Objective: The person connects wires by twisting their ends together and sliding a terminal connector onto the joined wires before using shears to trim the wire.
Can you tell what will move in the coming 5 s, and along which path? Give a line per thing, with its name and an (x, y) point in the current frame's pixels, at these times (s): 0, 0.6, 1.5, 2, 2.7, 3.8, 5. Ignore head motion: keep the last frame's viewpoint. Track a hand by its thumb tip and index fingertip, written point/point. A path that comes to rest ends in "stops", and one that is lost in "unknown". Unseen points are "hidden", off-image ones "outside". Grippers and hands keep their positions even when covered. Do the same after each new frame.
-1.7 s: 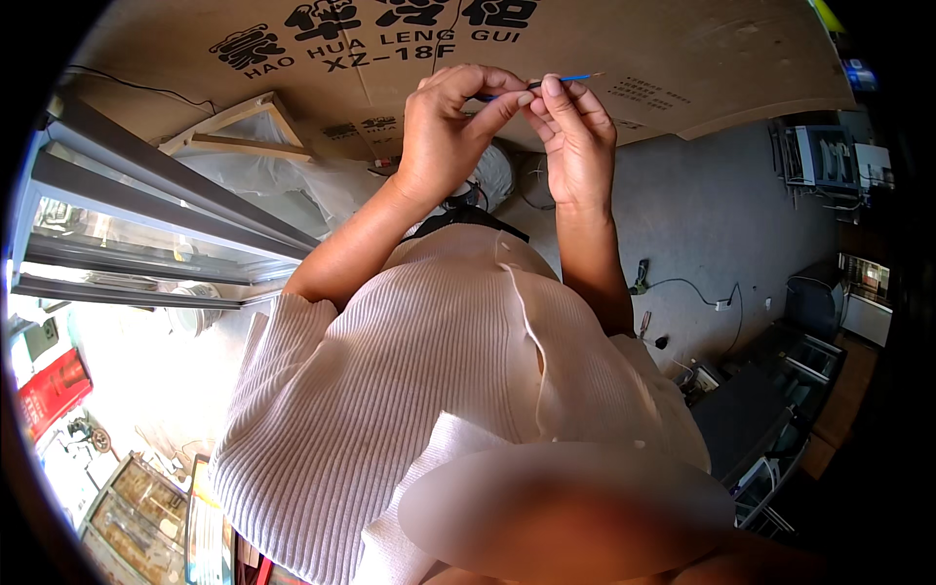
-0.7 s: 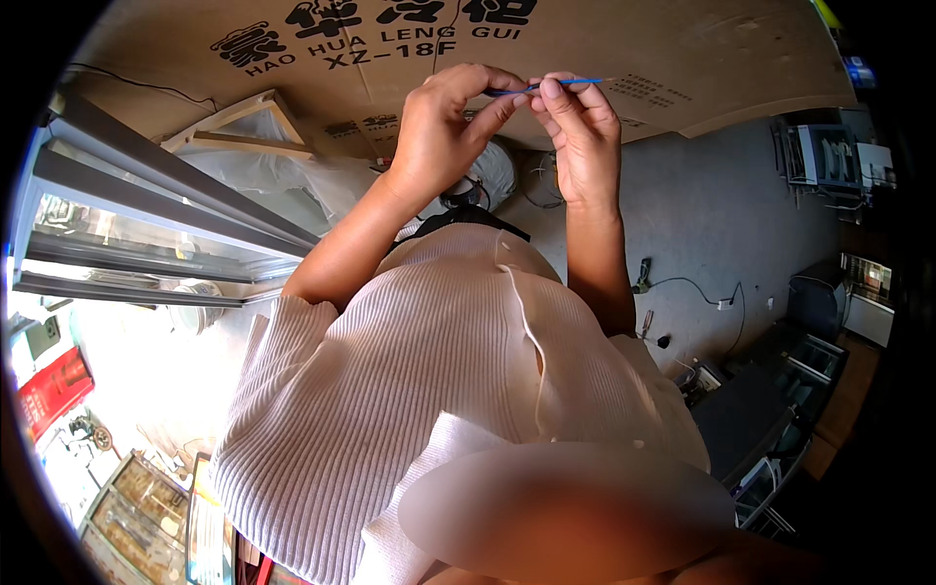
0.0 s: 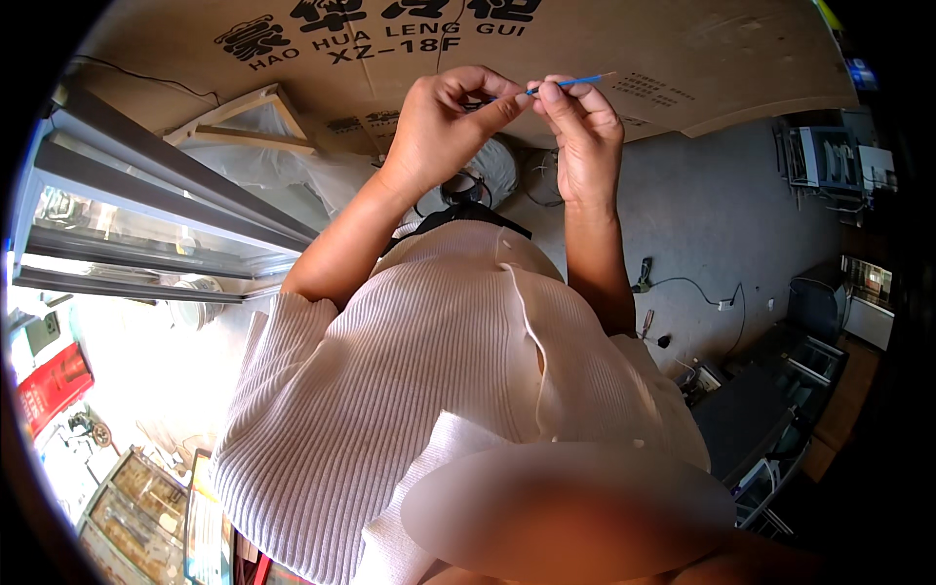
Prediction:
blue and dark wires with metal terminals: (541, 89) (534, 89) (545, 84) (547, 81) (550, 85) (566, 78) (564, 89)
left hand: (517, 105)/(516, 99) (516, 102)/(509, 97) (524, 102)/(516, 85) (520, 94)/(521, 84) (520, 90)/(520, 89) (519, 96)/(525, 80) (521, 108)/(524, 95)
right hand: (550, 89)/(548, 84) (542, 90)/(542, 83) (547, 86)/(549, 75) (558, 86)/(545, 71) (553, 85)/(539, 81) (573, 82)/(569, 72) (561, 88)/(558, 87)

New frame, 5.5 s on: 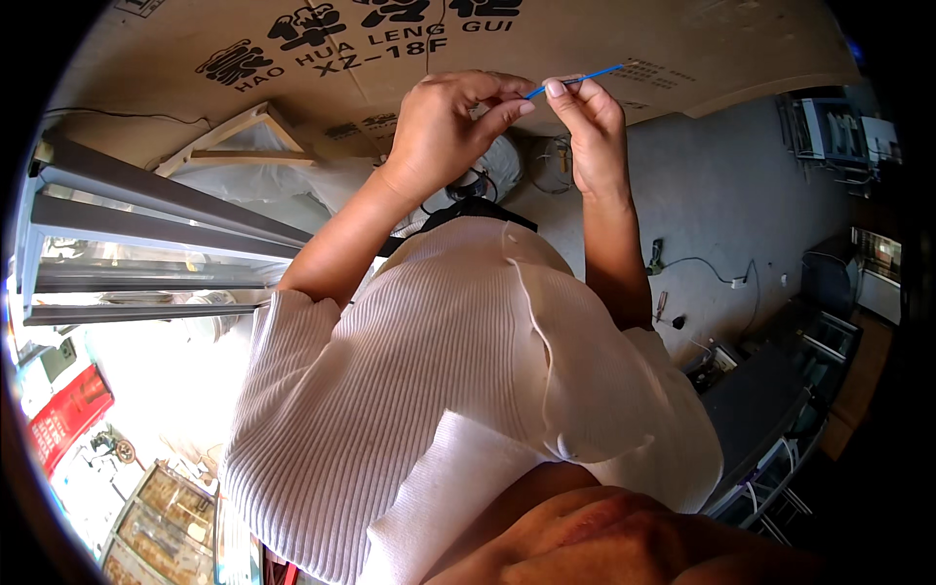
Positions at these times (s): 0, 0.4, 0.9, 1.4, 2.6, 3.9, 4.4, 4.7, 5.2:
left hand: (525, 111)/(526, 93) (505, 103)/(506, 93) (503, 90)/(502, 83) (507, 98)/(506, 91) (517, 112)/(522, 106) (517, 113)/(525, 106) (511, 114)/(513, 108) (511, 113)/(507, 110) (513, 112)/(517, 110)
right hand: (554, 85)/(544, 78) (541, 88)/(535, 87) (562, 82)/(562, 76) (564, 78)/(553, 68) (545, 101)/(539, 93) (554, 95)/(549, 87) (549, 96)/(540, 87) stops

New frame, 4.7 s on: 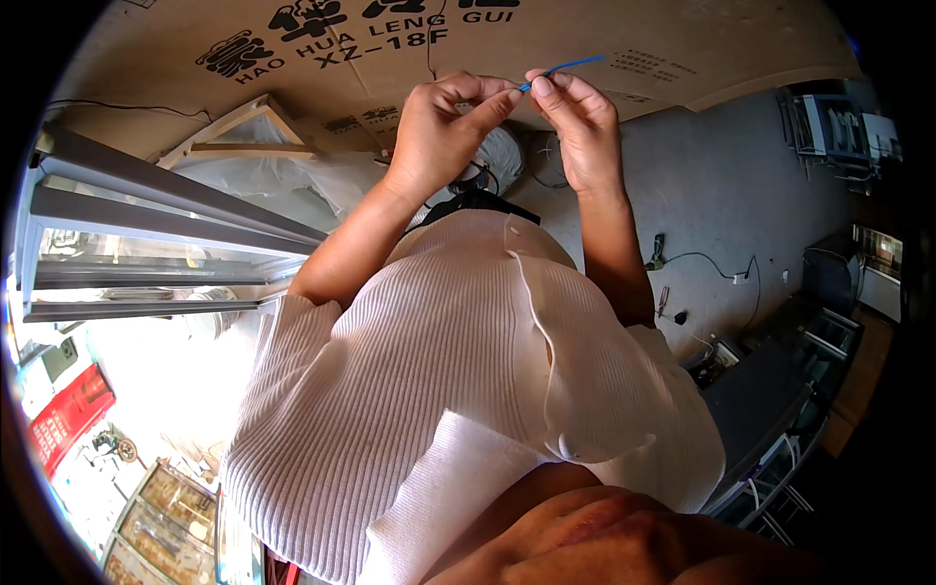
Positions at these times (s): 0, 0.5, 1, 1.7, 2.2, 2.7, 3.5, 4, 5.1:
blue and dark wires with metal terminals: (537, 80) (538, 83) (542, 79) (545, 78) (540, 81) (523, 84) (514, 92) (511, 104) (517, 103)
left hand: (512, 100)/(507, 97) (514, 99)/(517, 98) (514, 99)/(523, 98) (517, 97)/(513, 87) (515, 99)/(506, 93) (483, 86)/(483, 78) (485, 76)/(490, 66) (483, 64)/(491, 60) (487, 65)/(491, 68)
right hand: (541, 85)/(531, 77) (545, 83)/(536, 74) (553, 72)/(542, 67) (550, 79)/(545, 75) (540, 86)/(536, 86) (553, 87)/(573, 71) (524, 102)/(521, 93) (519, 114)/(510, 120) (522, 109)/(519, 107)

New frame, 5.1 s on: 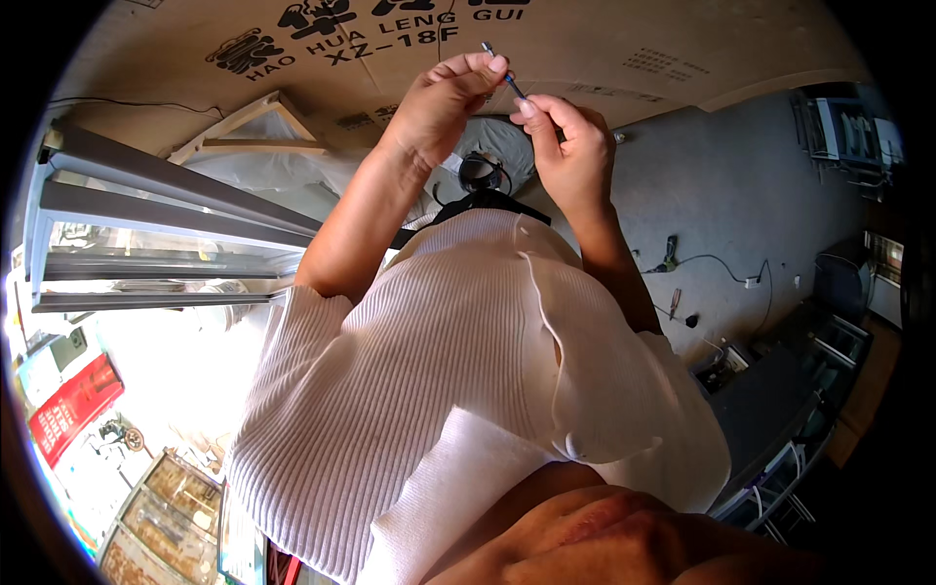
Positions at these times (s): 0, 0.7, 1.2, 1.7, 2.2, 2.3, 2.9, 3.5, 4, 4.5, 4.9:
left hand: (495, 62)/(500, 65) (504, 86)/(498, 72) (494, 83)/(469, 70) (511, 89)/(517, 83) (500, 83)/(486, 64) (499, 81)/(482, 61) (496, 74)/(479, 54) (506, 82)/(517, 83) (500, 74)/(510, 77) (499, 73)/(511, 74) (481, 71)/(489, 65)
right hand: (530, 107)/(527, 105) (523, 104)/(525, 105) (520, 113)/(523, 111) (529, 111)/(530, 109) (519, 113)/(523, 111) (519, 115)/(522, 112) (520, 122)/(522, 116) (536, 127)/(536, 116) (527, 125)/(529, 116) (532, 129)/(533, 118) (548, 125)/(548, 113)

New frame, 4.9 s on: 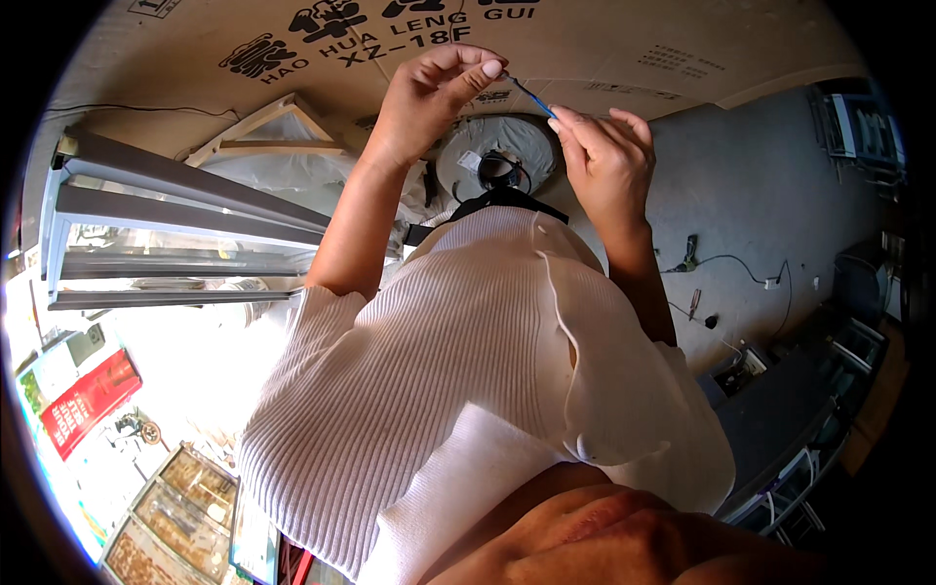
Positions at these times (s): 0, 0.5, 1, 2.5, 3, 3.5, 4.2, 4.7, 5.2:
blue and dark wires with metal terminals: (548, 111) (536, 100) (537, 103) (545, 117) (543, 120) (555, 112) (554, 122) (548, 121) (559, 136)
left hand: (492, 71)/(500, 65) (509, 88)/(512, 84) (512, 107)/(511, 97) (519, 114)/(529, 105) (519, 118)/(523, 110) (527, 111)/(524, 112) (533, 117)/(529, 107) (527, 115)/(525, 110) (535, 124)/(536, 114)
right hand: (562, 125)/(561, 112) (539, 108)/(546, 100) (543, 112)/(551, 105) (557, 121)/(549, 121) (552, 127)/(553, 115) (555, 119)/(562, 105) (558, 123)/(561, 119) (556, 125)/(559, 118) (566, 129)/(541, 145)

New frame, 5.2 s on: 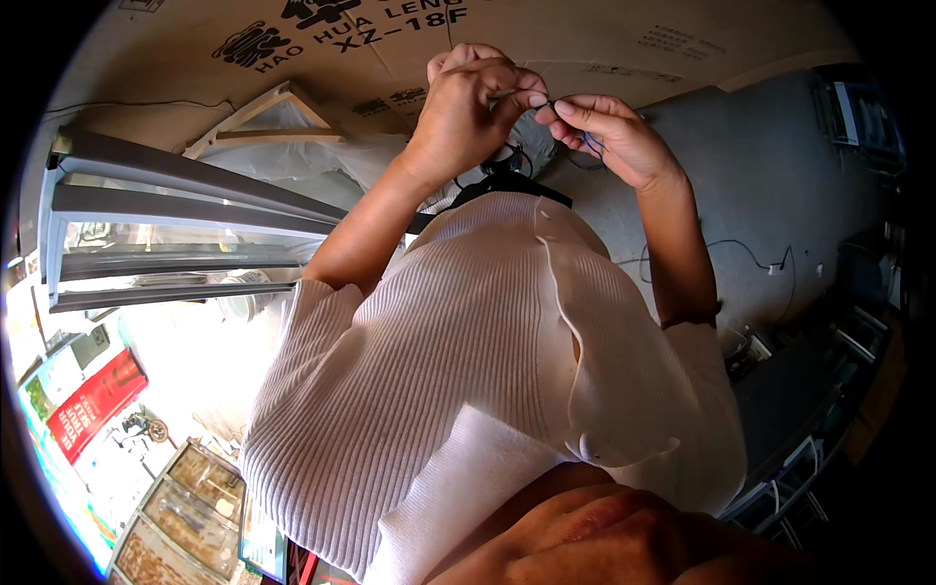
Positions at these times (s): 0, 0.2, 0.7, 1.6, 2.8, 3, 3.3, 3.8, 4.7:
blue and dark wires with metal terminals: (559, 111) (559, 110) (555, 99) (560, 74) (532, 65) (545, 81) (549, 90) (536, 108) (539, 107)
left hand: (533, 100)/(534, 90) (532, 101)/(533, 90) (540, 99)/(533, 94) (551, 68)/(554, 68) (531, 61)/(543, 61) (543, 82)/(550, 79) (548, 97)/(549, 92) (539, 101)/(549, 103) (546, 109)/(552, 106)
right hand: (565, 104)/(540, 121) (559, 110)/(543, 119) (565, 107)/(568, 104) (573, 75)/(545, 90) (574, 77)/(563, 78) (583, 73)/(571, 56) (575, 80)/(561, 71) (567, 84)/(552, 77) (567, 83)/(558, 84)

